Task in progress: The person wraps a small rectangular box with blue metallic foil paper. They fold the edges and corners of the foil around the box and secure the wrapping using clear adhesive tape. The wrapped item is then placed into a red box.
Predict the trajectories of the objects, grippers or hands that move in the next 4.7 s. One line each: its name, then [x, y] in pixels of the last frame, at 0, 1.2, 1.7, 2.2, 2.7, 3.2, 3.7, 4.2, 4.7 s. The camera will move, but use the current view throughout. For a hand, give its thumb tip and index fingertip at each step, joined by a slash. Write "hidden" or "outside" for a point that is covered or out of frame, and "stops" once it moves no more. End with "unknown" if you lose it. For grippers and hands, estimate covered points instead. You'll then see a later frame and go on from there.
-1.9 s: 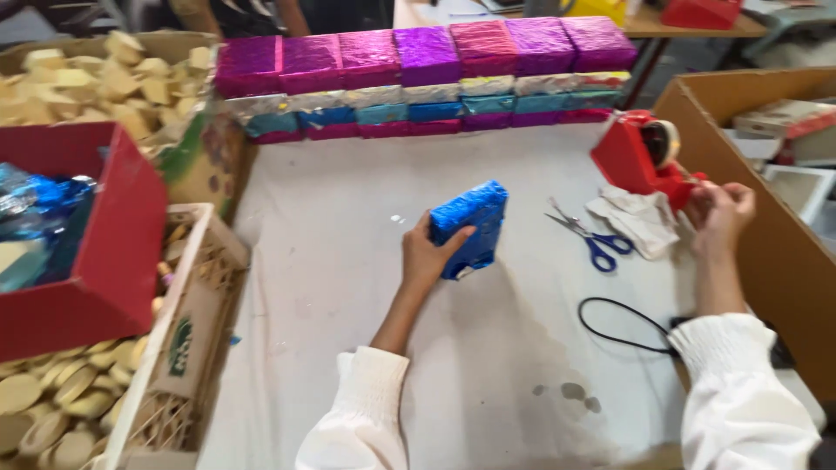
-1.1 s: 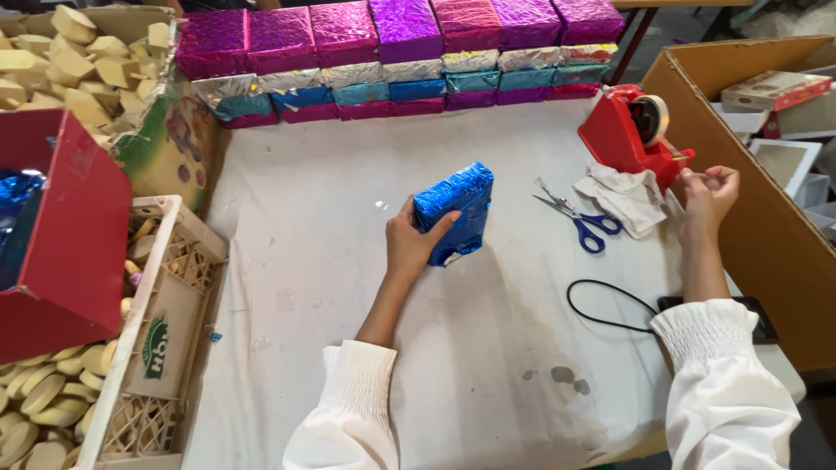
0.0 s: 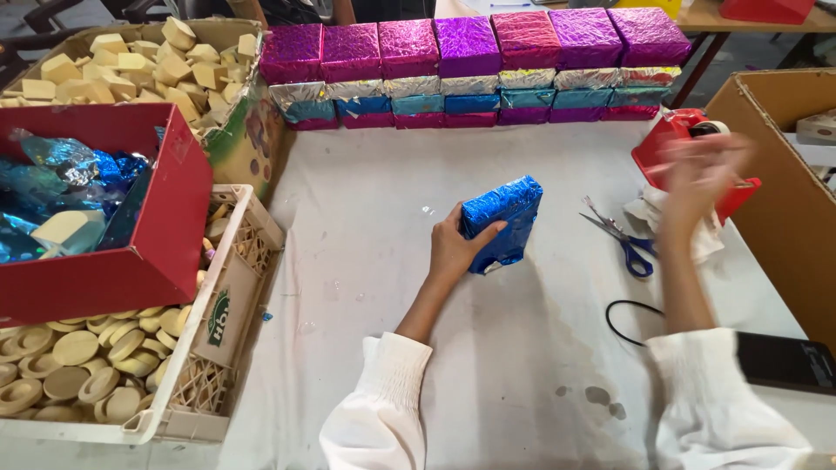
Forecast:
small box wrapped in blue foil: [503, 225] [501, 221] [498, 220] [499, 221] [494, 222] [469, 194] [506, 206] [526, 190] [517, 214]
left hand: [503, 225]/[480, 210] [502, 225]/[479, 213] [500, 224]/[477, 213] [501, 224]/[479, 210] [495, 222]/[475, 210] [414, 193]/[434, 188] [441, 194]/[466, 187] [493, 235]/[479, 203] [499, 238]/[477, 196]
right hand: [682, 152]/[712, 140] [510, 221]/[530, 222] [506, 219]/[527, 227] [509, 221]/[534, 243] [507, 231]/[533, 248] [451, 287]/[452, 286] [485, 253]/[487, 244] [544, 219]/[539, 211] [542, 233]/[542, 205]

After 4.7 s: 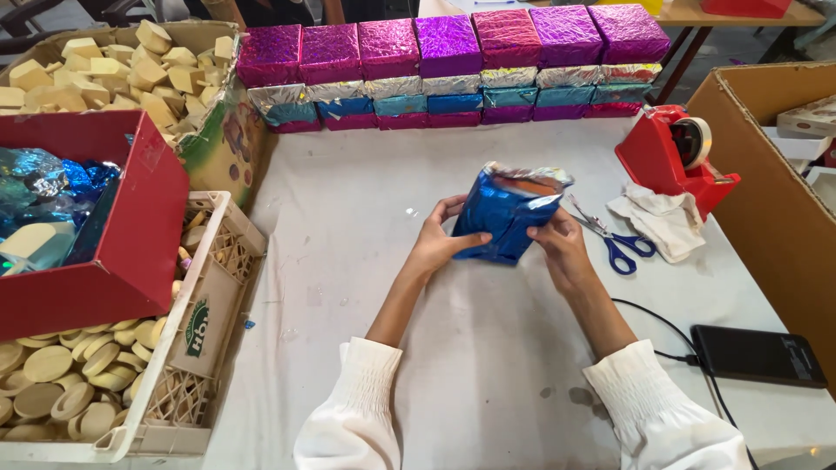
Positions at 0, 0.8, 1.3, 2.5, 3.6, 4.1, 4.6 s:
small box wrapped in blue foil: [507, 215] [492, 237] [502, 237] [495, 238] [506, 232] [511, 228] [511, 223]
left hand: [488, 239]/[466, 197] [451, 222]/[475, 208] [499, 247]/[490, 215] [488, 203]/[491, 199] [494, 230]/[491, 232] [503, 217]/[499, 218] [547, 223]/[509, 222]

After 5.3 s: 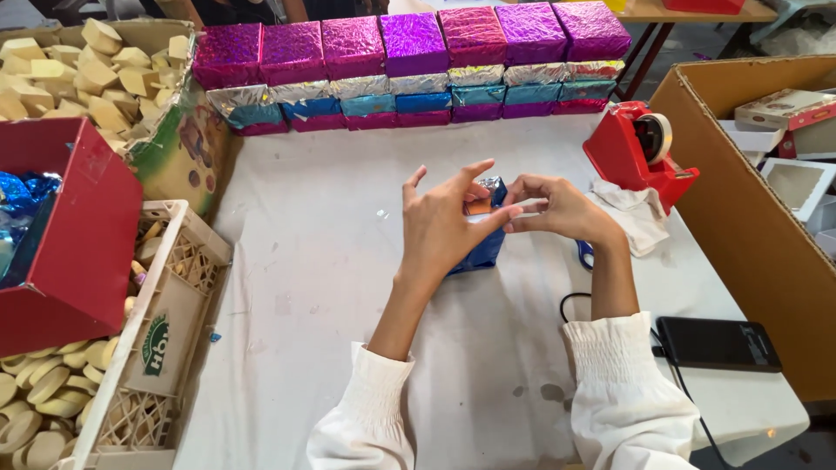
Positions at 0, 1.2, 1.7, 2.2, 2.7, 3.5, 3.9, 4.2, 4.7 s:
small box wrapped in blue foil: [481, 232] [482, 226] [472, 228] [462, 229] [460, 229] [457, 224] [458, 230] [456, 234] [456, 237]
left hand: [515, 211]/[491, 169] [481, 199]/[467, 156] [498, 201]/[480, 161] [440, 173]/[433, 155] [450, 192]/[425, 201] [431, 185]/[422, 177] [434, 203]/[426, 195] [438, 205]/[430, 202] [462, 223]/[448, 198]
right hand: [508, 226]/[509, 209] [502, 222]/[504, 177] [499, 224]/[518, 177] [498, 221]/[499, 198] [499, 221]/[505, 207] [504, 218]/[503, 204] [493, 210]/[486, 198] [486, 205]/[483, 205] [482, 205]/[489, 189]

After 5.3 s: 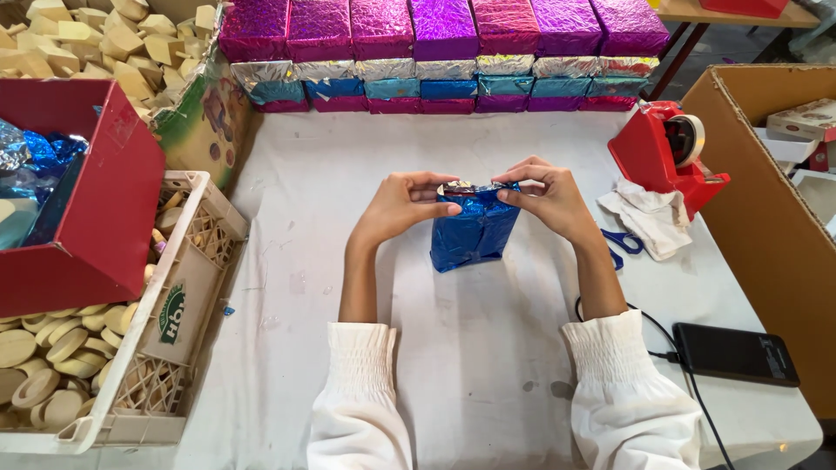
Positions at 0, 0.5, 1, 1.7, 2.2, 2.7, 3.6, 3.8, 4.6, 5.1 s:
left hand: [456, 210]/[456, 180] [447, 194]/[447, 192] [442, 190]/[445, 181] [465, 194]/[454, 169] [478, 207]/[457, 179] [467, 210]/[454, 200] [437, 187]/[430, 163] [439, 184]/[441, 176] [481, 200]/[480, 196] [484, 200]/[482, 193]

